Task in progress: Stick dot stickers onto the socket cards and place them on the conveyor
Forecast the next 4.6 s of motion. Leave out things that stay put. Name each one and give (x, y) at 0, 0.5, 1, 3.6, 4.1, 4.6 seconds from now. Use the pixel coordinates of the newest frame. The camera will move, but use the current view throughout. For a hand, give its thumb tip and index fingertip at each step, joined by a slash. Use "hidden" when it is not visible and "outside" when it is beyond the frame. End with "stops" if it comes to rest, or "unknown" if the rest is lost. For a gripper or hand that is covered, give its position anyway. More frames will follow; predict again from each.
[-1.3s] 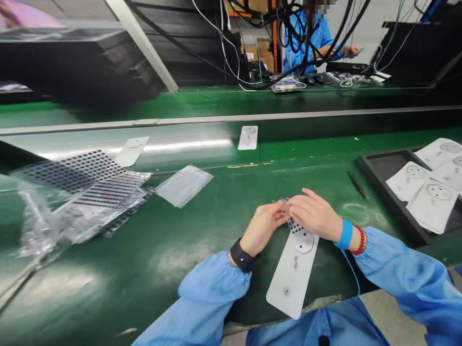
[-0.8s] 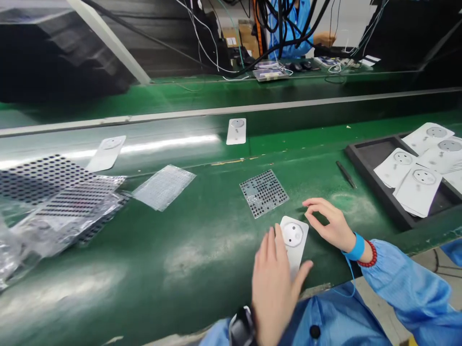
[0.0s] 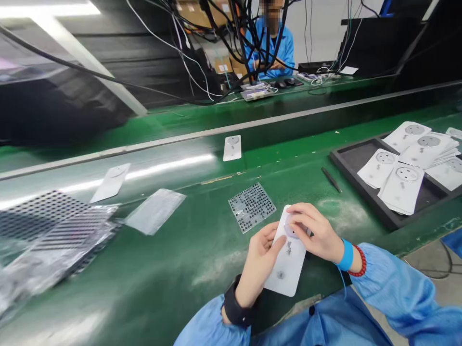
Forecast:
white socket card: (288, 253) (280, 242) (277, 248) (376, 190) stops
white socket card: (232, 147) (232, 147) (232, 147) (260, 139) stops
left hand: (292, 233)/(290, 225) (287, 233)/(291, 227) (283, 231)/(288, 231) (276, 135)/(269, 134) unknown
right hand: (294, 225)/(289, 228) (291, 229)/(285, 231) (291, 236)/(280, 231) (304, 223)/(297, 209) unknown

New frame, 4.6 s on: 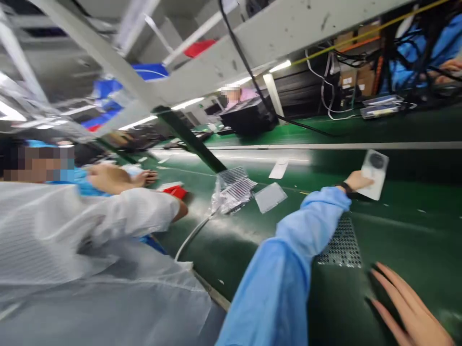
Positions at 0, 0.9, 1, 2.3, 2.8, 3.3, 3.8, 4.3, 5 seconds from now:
clear sheet of black dot stickers: (341, 244) (332, 257) (330, 256) (331, 268) (364, 273) stops
white socket card: (373, 174) (316, 267) (316, 267) (316, 267) (322, 271) (324, 293) (323, 293) (324, 292) (320, 298)
left hand: (379, 172)/(377, 174) (329, 264)/(331, 268) (329, 266)/(331, 269) (330, 267)/(335, 279) (326, 272)/(323, 243) (329, 280)/(335, 281) (327, 283)/(333, 288) (327, 276)/(333, 267) (330, 284)/(331, 276)
right hand: (362, 294)/(359, 263) (336, 284)/(330, 277) (336, 282)/(330, 276) unknown

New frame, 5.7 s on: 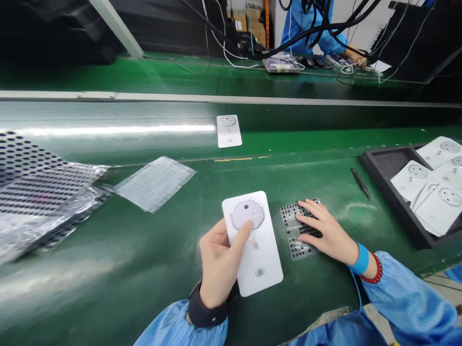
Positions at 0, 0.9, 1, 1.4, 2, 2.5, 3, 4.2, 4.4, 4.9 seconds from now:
clear sheet of black dot stickers: (302, 229) (306, 218) (306, 216) (307, 215) (304, 213) (312, 206) stops
white socket card: (253, 242) (290, 250) (290, 250) (290, 250) (290, 250) (276, 235) (292, 257) (279, 267) (285, 258) (269, 265)
left hand: (255, 219)/(250, 213) (290, 230)/(293, 239) (287, 228)/(292, 240) (286, 229)/(290, 239) (286, 231)/(288, 244) (271, 225)/(253, 203) (289, 242)/(289, 226) (274, 236)/(279, 235) (272, 233)/(281, 227) (261, 226)/(268, 236)
right hand: (299, 234)/(295, 218) (290, 234)/(283, 236) (288, 235)/(282, 236) (289, 240)/(282, 239) (287, 243)/(284, 247) (306, 210)/(303, 214) (288, 231)/(284, 236) (313, 229)/(299, 223) (311, 223)/(298, 217) unknown

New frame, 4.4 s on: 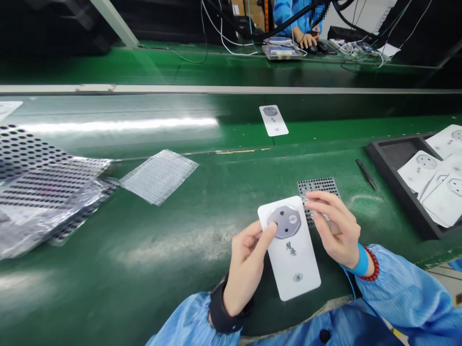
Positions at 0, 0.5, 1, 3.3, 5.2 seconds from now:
clear sheet of black dot stickers: (318, 195) (318, 195) (318, 195) (318, 195) (308, 204)
white socket card: (290, 248) (278, 250) (283, 249) (444, 197) (444, 197)
white socket card: (274, 120) (274, 120) (274, 120) (309, 117) (296, 213)
left hand: (277, 224)/(286, 218) (265, 217)/(273, 227) (274, 213)/(274, 214) (319, 111)/(313, 111) (298, 218)/(298, 230)

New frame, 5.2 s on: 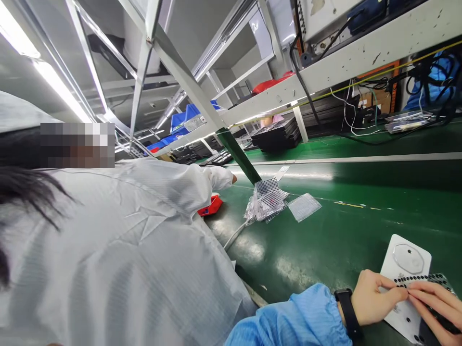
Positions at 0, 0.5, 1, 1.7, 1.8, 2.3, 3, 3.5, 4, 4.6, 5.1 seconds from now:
clear sheet of black dot stickers: (426, 285) (419, 287) (451, 289) stops
white socket card: (404, 284) (404, 284) (374, 249) (411, 310) (410, 308) (405, 307) (402, 310) (406, 307) (410, 309) (409, 319) (410, 325)
left hand: (407, 295)/(407, 313) (407, 291)/(406, 315) (383, 261)/(368, 237) (406, 293)/(414, 291) (405, 293)/(416, 291) (403, 292)/(408, 286) (410, 300)/(411, 300) (411, 304)/(411, 307) (412, 300)/(417, 303) (415, 303)/(416, 303) (411, 297)/(413, 307)

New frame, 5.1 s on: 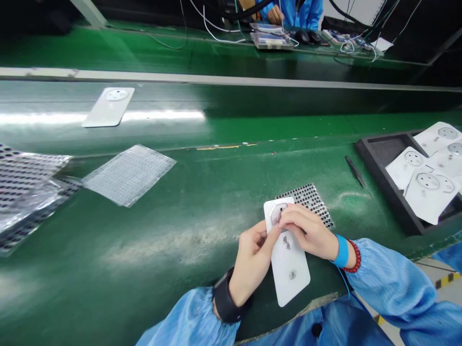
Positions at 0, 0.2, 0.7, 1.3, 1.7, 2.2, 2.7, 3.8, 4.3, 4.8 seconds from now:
white socket card: (287, 251) (288, 251) (287, 248) (283, 246) (278, 243) (283, 241) (282, 239) (287, 240) (289, 241) (285, 246)
left hand: (287, 226)/(288, 228) (288, 226)/(288, 229) (286, 225)/(291, 225) (284, 227)/(284, 225) (283, 229)/(281, 237) (286, 231)/(288, 231) (283, 237)/(287, 240) (282, 236)/(294, 238) (282, 229)/(291, 230) (283, 226)/(288, 232)
right hand: (286, 224)/(278, 231) (288, 224)/(278, 231) (290, 221)/(286, 226) (297, 225)/(287, 229) (300, 214)/(297, 196) (287, 229)/(282, 206) (285, 234)/(283, 220) (286, 229)/(282, 218) (291, 226)/(301, 192) (286, 229)/(277, 227)

